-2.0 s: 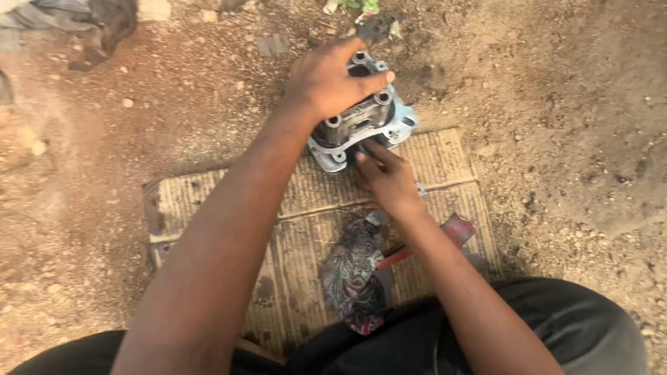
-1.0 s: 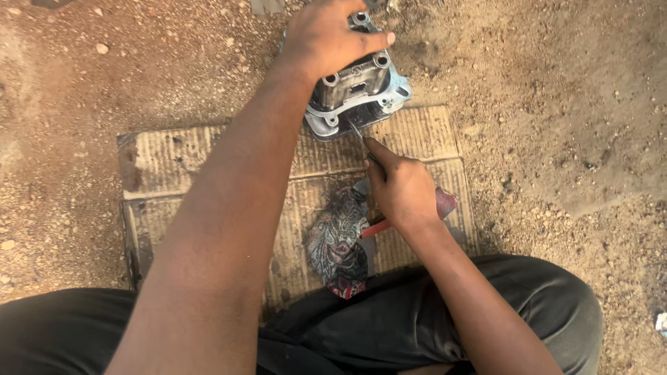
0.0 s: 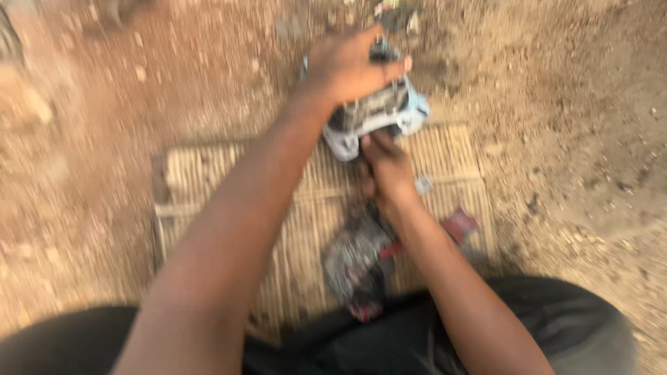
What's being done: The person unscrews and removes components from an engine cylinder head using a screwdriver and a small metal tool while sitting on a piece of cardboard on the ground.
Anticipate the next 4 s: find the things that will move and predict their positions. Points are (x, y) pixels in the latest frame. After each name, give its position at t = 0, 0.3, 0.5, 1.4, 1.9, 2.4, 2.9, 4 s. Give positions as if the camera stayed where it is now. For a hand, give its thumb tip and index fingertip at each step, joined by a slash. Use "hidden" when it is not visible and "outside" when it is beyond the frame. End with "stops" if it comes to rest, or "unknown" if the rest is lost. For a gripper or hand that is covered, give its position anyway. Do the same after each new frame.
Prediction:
metal engine cylinder head: (370, 102) (368, 93) (363, 92) (363, 95) (361, 94) (359, 92) (353, 93) (359, 90)
green-handled screwdriver: (380, 162) (376, 159) (375, 163) (369, 158) (366, 156) (368, 164) (372, 172) (365, 181)
left hand: (405, 68)/(378, 32) (400, 59)/(372, 23) (393, 57)/(368, 25) (393, 62)/(370, 31) (392, 58)/(368, 28) (392, 59)/(367, 26) (388, 59)/(360, 24) (395, 52)/(365, 17)
right hand: (364, 149)/(364, 140) (373, 165)/(379, 144) (372, 169)/(376, 147) (375, 179)/(367, 136) (369, 187)/(368, 159) (366, 172)/(367, 148) (367, 175)/(368, 156) (378, 189)/(378, 169)

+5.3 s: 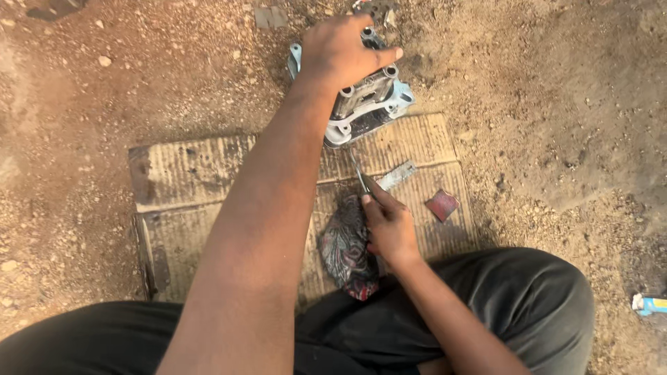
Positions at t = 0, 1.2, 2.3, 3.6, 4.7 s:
green-handled screwdriver: (364, 183) (385, 174) (379, 176) (365, 178) (392, 156)
right hand: (371, 197)/(373, 183) (378, 187)/(378, 175) (381, 180)/(378, 183) (371, 188)/(373, 168) (388, 173)/(388, 153)

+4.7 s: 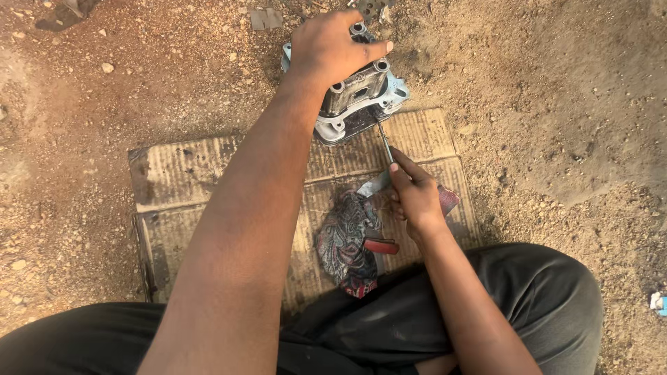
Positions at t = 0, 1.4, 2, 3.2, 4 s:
green-handled screwdriver: (390, 157) (372, 170) (389, 154) (395, 168) (393, 157)
right hand: (386, 174)/(386, 155) (378, 180)/(378, 162) (390, 168)/(391, 150) (416, 162)/(409, 159) (400, 167)/(393, 163)

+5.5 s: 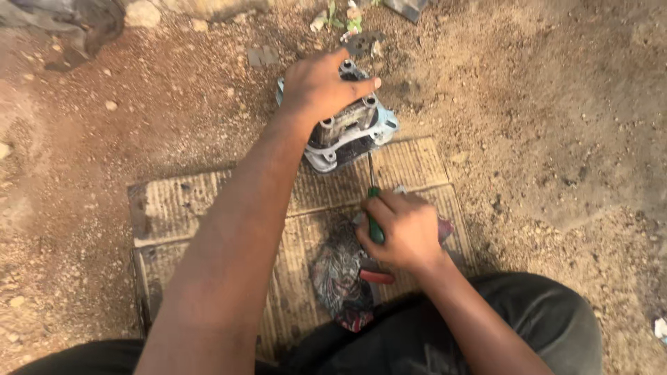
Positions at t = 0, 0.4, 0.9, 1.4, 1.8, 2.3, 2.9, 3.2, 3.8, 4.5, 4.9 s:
green-handled screwdriver: (373, 199) (367, 201) (358, 203) (359, 199) (379, 196) (371, 197) (378, 197) (373, 194) (364, 196) (388, 181) (356, 202)
left hand: (377, 88)/(346, 55) (376, 80)/(343, 48) (374, 78)/(341, 42) (373, 79)/(342, 42) (373, 84)/(341, 52) (375, 83)/(349, 66) (374, 82)/(348, 61) (373, 81)/(346, 54) (370, 84)/(345, 62) (366, 92)/(340, 70) (371, 89)/(342, 57)
right hand: (364, 224)/(369, 212) (355, 218)/(361, 209) (355, 223)/(357, 209) (361, 220)/(356, 204) (374, 209)/(370, 198) (376, 209)/(372, 207) (384, 205)/(377, 196) (389, 198)/(384, 197) (370, 204)/(366, 199) (384, 193)/(378, 190) (371, 210)/(364, 201)

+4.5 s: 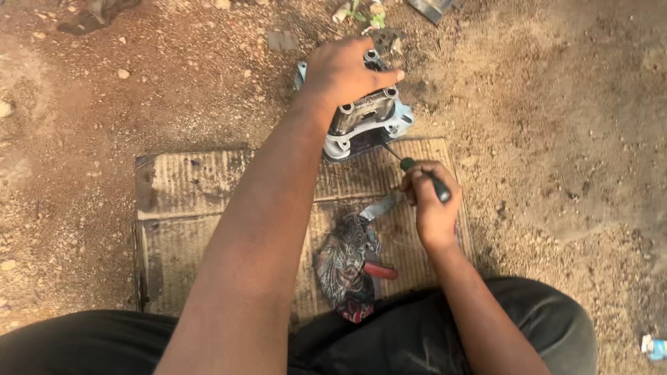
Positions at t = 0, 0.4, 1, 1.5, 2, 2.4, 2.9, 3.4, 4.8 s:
green-handled screwdriver: (412, 169) (378, 187) (377, 183) (374, 188) (374, 189) (416, 167) (396, 174) (386, 182) (398, 165)
left hand: (400, 77)/(374, 53) (405, 74)/(378, 40) (408, 68)/(383, 42) (408, 71)/(382, 41) (410, 70)/(378, 36) (403, 76)/(375, 45) (402, 75)/(377, 48) (403, 71)/(381, 51) (396, 73)/(369, 38)
right hand: (406, 180)/(400, 177) (392, 195)/(386, 186) (389, 196)/(381, 194) (380, 204)/(380, 195) (381, 196)/(378, 194) (413, 178)/(407, 174) (399, 178)/(395, 178) (382, 200)/(380, 188) (392, 177)/(395, 156)

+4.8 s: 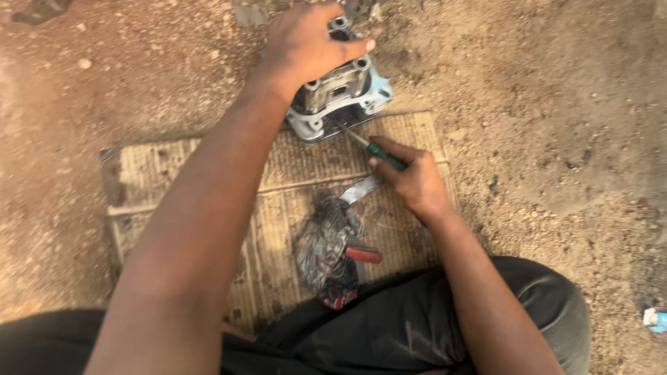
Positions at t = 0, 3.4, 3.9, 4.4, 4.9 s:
green-handled screwdriver: (375, 150) (348, 158) stops
right hand: (369, 163)/(373, 140) (339, 160)/(338, 143) (349, 166)/(351, 149) stops

